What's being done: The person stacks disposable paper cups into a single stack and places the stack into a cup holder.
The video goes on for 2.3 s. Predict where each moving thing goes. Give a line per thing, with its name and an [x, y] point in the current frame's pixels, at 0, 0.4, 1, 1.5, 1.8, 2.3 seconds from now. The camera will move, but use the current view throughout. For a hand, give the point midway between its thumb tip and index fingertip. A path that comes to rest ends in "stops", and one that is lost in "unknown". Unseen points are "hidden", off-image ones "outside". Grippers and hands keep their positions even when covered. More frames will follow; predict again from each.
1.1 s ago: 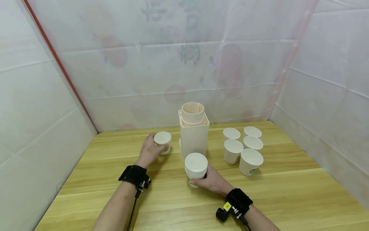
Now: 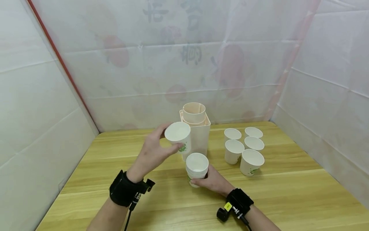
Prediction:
white paper cup with green logo: [179, 137] [193, 149] [196, 159] [197, 163] stops
left hand: [180, 137] [196, 148] [201, 160] [202, 166] [202, 167] unknown

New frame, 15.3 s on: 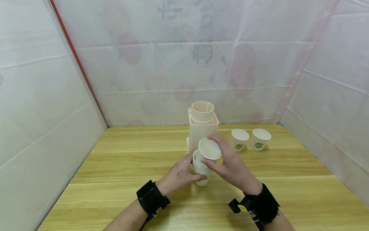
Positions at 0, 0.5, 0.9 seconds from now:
right hand: [208, 151] [203, 157] unknown

